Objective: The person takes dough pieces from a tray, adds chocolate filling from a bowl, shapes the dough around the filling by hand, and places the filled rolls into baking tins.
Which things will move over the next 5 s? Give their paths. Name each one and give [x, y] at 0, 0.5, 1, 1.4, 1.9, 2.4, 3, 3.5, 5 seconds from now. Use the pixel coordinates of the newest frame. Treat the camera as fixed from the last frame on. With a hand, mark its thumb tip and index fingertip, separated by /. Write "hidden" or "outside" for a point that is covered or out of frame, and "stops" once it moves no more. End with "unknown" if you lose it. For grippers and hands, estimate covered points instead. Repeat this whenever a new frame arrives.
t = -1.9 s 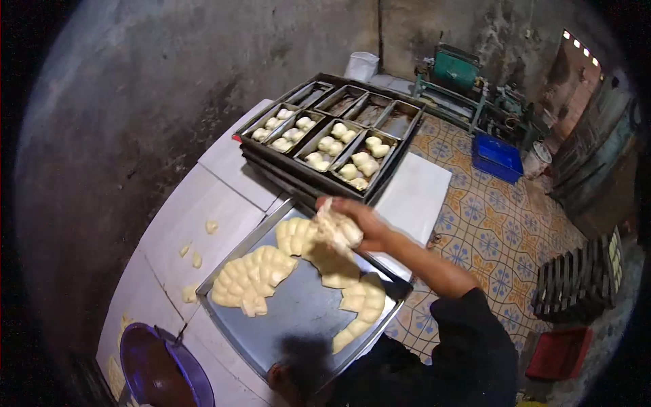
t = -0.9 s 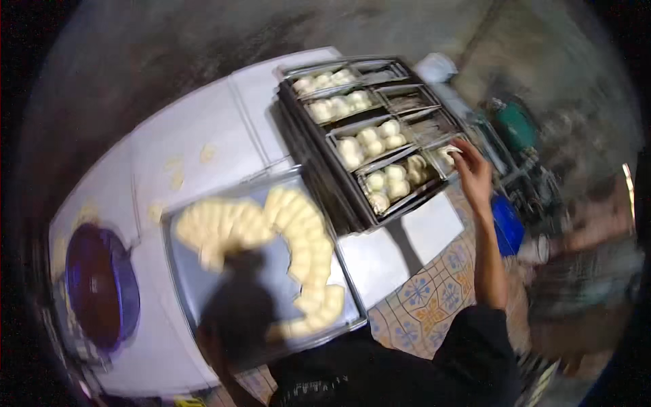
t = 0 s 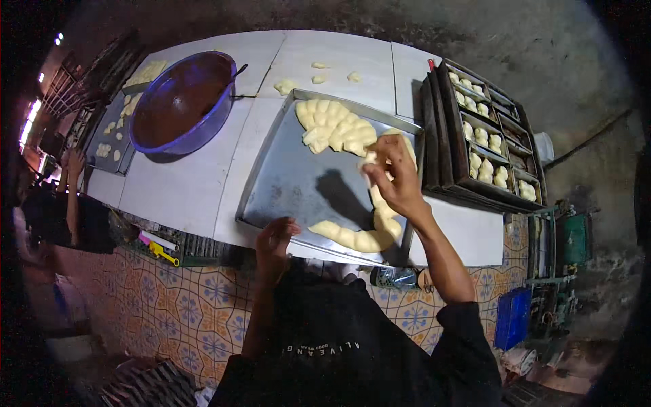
pale dough piece: [372, 159] [261, 203] [248, 174] [250, 163] [251, 151] [268, 190] [278, 200] [301, 183] [301, 183]
pale dough piece: hidden hidden hidden hidden hidden [329, 225] [329, 225] [319, 224] [277, 182]
left hand: [288, 228]/[293, 220] [251, 190]/[261, 172] [239, 173]/[255, 170] [195, 94]/[204, 107] [211, 128]/[251, 137] [270, 190]/[273, 189] [277, 207]/[268, 176] [250, 184]/[251, 177] [264, 202]/[267, 177]
right hand: [366, 175]/[369, 153] [271, 201]/[264, 181] [239, 184]/[242, 165] [267, 161]/[278, 139] [269, 161]/[264, 159] [273, 189]/[274, 177] [285, 210]/[287, 191] [327, 235]/[327, 221] [278, 199]/[281, 177]

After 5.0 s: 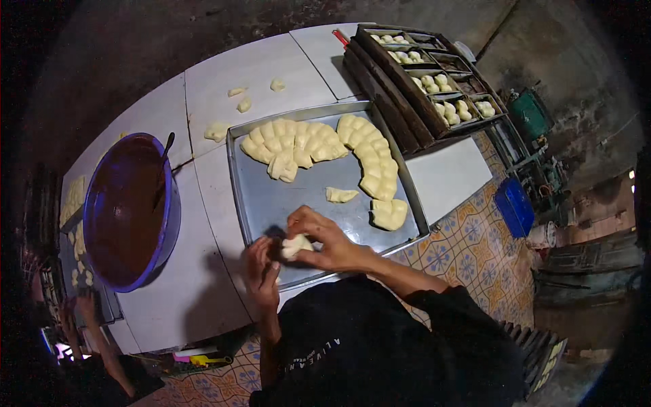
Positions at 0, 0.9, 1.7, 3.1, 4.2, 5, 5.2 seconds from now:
pale dough piece: [296, 246] [245, 252] [169, 228] [294, 267] hidden [300, 213] [300, 213]
pale dough piece: [341, 194] [341, 194] [341, 194] [341, 194] [287, 228] [161, 200] [169, 231]
left hand: [281, 266]/[264, 239] [255, 252]/[252, 247] [155, 196]/[169, 215] [285, 260]/[265, 245] [286, 247]/[272, 227] [140, 207]/[165, 193] [151, 195]/[160, 204]
right hand: [298, 257]/[288, 236] [255, 238]/[247, 232] [250, 238]/[243, 196] [294, 262]/[280, 244] [291, 232]/[284, 210] [253, 235]/[242, 187] [250, 237]/[244, 199]

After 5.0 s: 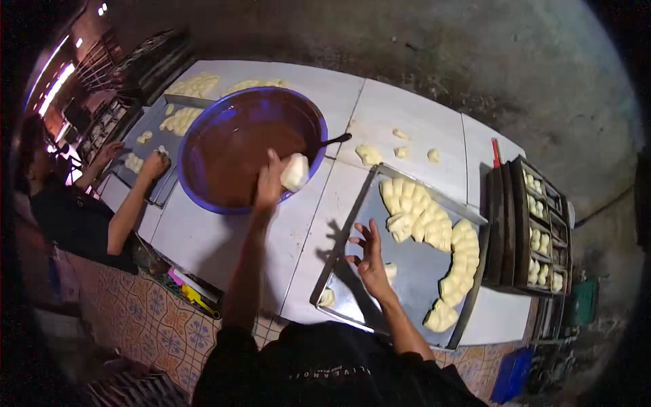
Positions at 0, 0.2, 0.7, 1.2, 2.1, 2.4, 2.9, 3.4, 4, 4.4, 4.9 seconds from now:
pale dough piece: [391, 271] [391, 271] [391, 271] [391, 271] [391, 271] [389, 268] [369, 290] [393, 266] [390, 272] stops
pale dough piece: [294, 172] [270, 195] [332, 252] [347, 275] [398, 286] stops
pale dough piece: hidden hidden hidden hidden hidden hidden hidden [439, 319] [434, 319] [440, 319] [413, 281]
pale dough piece: hidden hidden hidden hidden hidden hidden hidden hidden hidden [453, 305] [454, 258]
left hand: [273, 162]/[298, 169] [280, 157]/[277, 167] [287, 225]/[322, 231] [343, 283]/[344, 268] [358, 300]/[360, 269] [353, 285]/[358, 268] [363, 285]/[363, 278] [349, 280]/[345, 253] [339, 276]/[341, 267] [348, 275]/[350, 268] [368, 279]/[368, 261]
right hand: [360, 266]/[370, 221] [348, 262]/[360, 228] [342, 256]/[331, 249] [356, 283]/[352, 273] [395, 298]/[407, 268] [397, 276]/[403, 263] [368, 290]/[368, 278] [390, 278]/[391, 261] [441, 310]/[436, 296] [455, 308]/[457, 299] [456, 263]/[473, 251]

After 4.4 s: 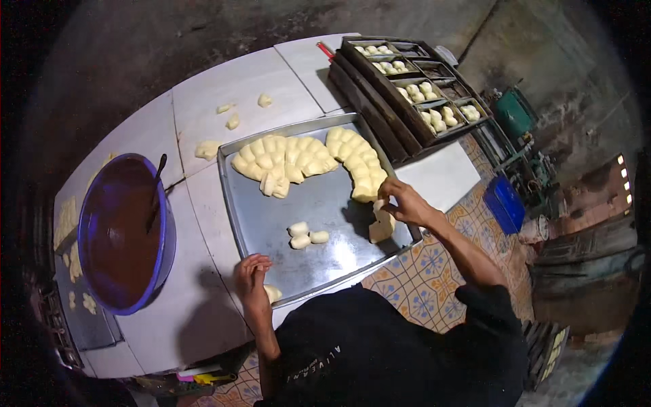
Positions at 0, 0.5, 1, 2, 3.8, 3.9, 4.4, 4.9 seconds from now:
pale dough piece: [380, 230] [319, 222] [319, 222] [272, 253] [164, 242] [174, 231] [250, 251] [282, 256]
pale dough piece: [382, 209] [324, 177] stops
left hand: [263, 264]/[261, 256] [275, 256]/[263, 240] [272, 258]/[270, 248] [250, 250]/[258, 241] [152, 221]/[156, 228] [157, 231]/[181, 224] [254, 256]/[247, 243] [283, 259]/[277, 257]
right hand: [385, 210]/[379, 201] [328, 181]/[333, 158] [343, 229]/[341, 213] [292, 264]/[284, 242] [255, 259]/[236, 212] [244, 244]/[233, 222] [265, 256]/[253, 243] [282, 255]/[274, 241]

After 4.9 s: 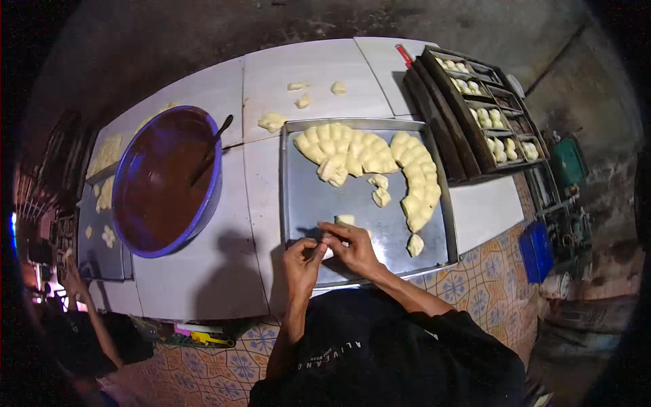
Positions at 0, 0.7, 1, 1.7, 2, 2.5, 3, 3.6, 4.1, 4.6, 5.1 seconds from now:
pale dough piece: [345, 234] [345, 234] [339, 226] [536, 151] [526, 157] hidden hidden hidden hidden hidden hidden
pale dough piece: [345, 220] [345, 220] [346, 218] [543, 144] hidden hidden hidden hidden hidden hidden hidden
pale dough piece: [324, 242] [358, 226] hidden hidden hidden hidden hidden hidden hidden hidden hidden
pale dough piece: hidden hidden hidden [366, 245] [390, 240] [398, 244] [429, 210] [339, 240] [190, 209] [288, 220] [318, 251]
left hand: [326, 245]/[320, 242] [316, 270]/[313, 258] [308, 269]/[306, 258] [375, 230]/[373, 232] [392, 222]/[392, 231] [392, 227]/[404, 227] [413, 207]/[416, 189] [319, 249]/[327, 236] [178, 163]/[186, 170] [247, 208]/[281, 202] [315, 258]/[312, 247]
right hand: [326, 241]/[322, 226] [370, 228]/[363, 217] [337, 237]/[336, 216] [539, 140]/[531, 144] [518, 139]/[516, 150] [513, 105]/[502, 110] [443, 218]/[439, 199] [333, 250]/[310, 225] [318, 218]/[310, 191] [305, 217]/[298, 216] [322, 253]/[316, 241]

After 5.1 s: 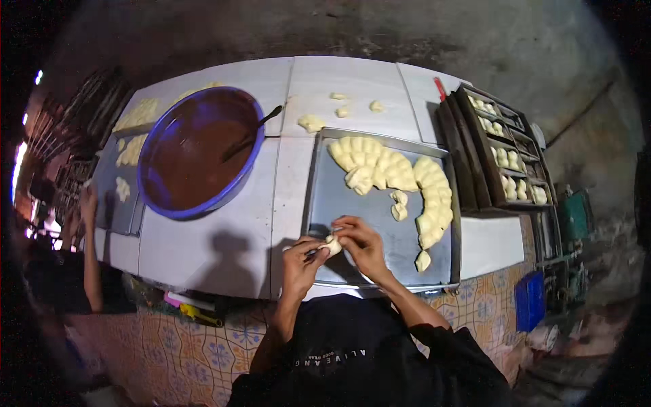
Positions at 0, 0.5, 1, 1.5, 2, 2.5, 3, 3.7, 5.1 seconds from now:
pale dough piece: [333, 245] [348, 267] [364, 228] stops
pale dough piece: [400, 212] [400, 212] [397, 209] [329, 236] [275, 178] [245, 173] [313, 230] [342, 254] [364, 214]
pale dough piece: [399, 197] [399, 197] [399, 197] [399, 197] [399, 197] [399, 197] [399, 197] [399, 197] [336, 238]
left hand: [328, 251]/[327, 241] [342, 262]/[338, 243] [316, 240]/[316, 236] [327, 241]/[325, 235] [220, 182]/[266, 166] [237, 162]/[254, 171] [315, 239]/[311, 224] [344, 263]/[333, 229] [319, 232]/[321, 232]
right hand: [336, 247]/[333, 235] [343, 260]/[336, 246] [395, 216]/[398, 210] [336, 225]/[329, 220] [337, 234]/[322, 199] [319, 214]/[312, 198] [323, 242]/[317, 226] [346, 254]/[338, 239] [316, 240]/[312, 218]

